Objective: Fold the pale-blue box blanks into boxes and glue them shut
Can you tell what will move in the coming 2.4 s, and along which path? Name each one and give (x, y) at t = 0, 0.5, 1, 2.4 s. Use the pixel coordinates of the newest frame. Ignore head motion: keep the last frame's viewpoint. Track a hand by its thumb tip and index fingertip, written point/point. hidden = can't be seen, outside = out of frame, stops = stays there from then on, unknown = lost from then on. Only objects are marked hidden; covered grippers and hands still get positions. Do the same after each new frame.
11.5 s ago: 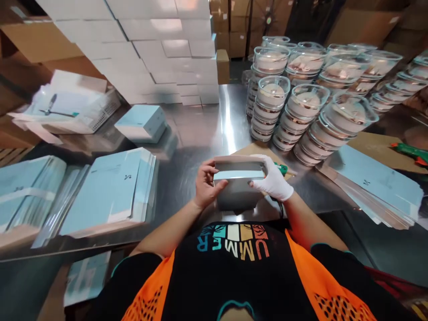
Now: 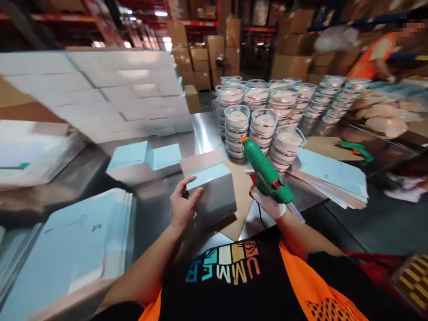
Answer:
green hot glue gun: hidden (236, 173) (246, 181) (246, 181)
pale-blue box: (212, 190) (211, 186) (213, 193) (212, 208)
left hand: (203, 186)/(195, 179) (211, 189)/(202, 180) (199, 187)/(195, 179) (208, 219)/(218, 206)

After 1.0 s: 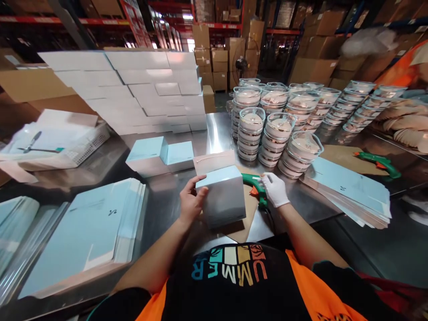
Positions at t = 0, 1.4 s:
pale-blue box: (221, 193) (219, 209)
left hand: (208, 186)/(205, 178) (214, 220)/(225, 207)
right hand: (257, 173)/(256, 175) (224, 220)/(227, 182)

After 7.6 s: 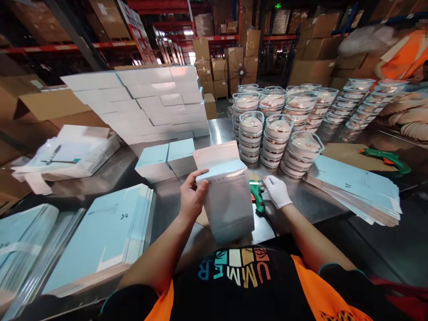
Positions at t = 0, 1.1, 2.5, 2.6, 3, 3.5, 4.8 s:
green hot glue gun: (257, 193) (257, 193) (257, 193) (257, 193) (257, 193) (257, 193) (277, 171)
pale-blue box: (226, 198) (181, 132) (232, 128) (222, 135) (227, 207) (217, 200) (217, 190)
round clear lidded container: (251, 122) (252, 122) (267, 117) (280, 107) (234, 180) (213, 190) hidden
left hand: (208, 180)/(208, 173) (165, 161)/(140, 146) (237, 156)/(240, 152) (231, 164)/(228, 156) (214, 213)/(204, 194) (210, 212)/(200, 192) (207, 186)/(202, 180)
right hand: (259, 174)/(257, 177) (246, 126)/(249, 119) (279, 114)/(276, 116) (293, 102)/(290, 106) (238, 166)/(240, 170) (231, 202)/(227, 177) (266, 188)/(266, 181)

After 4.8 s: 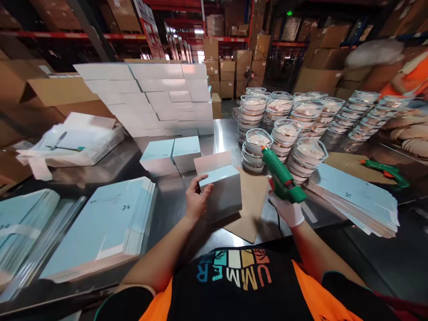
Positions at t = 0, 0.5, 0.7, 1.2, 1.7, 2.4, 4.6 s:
green hot glue gun: (282, 176) (266, 176) (262, 176) (262, 188) stops
pale-blue box: (221, 189) (228, 188) (230, 191) (227, 196) (227, 198) (230, 207) (225, 189)
left hand: (212, 184)/(207, 178) (229, 189)/(222, 181) (225, 188)/(219, 181) (215, 188)/(212, 182) (218, 200)/(207, 188) (224, 219)/(234, 204) (217, 192)/(185, 163)

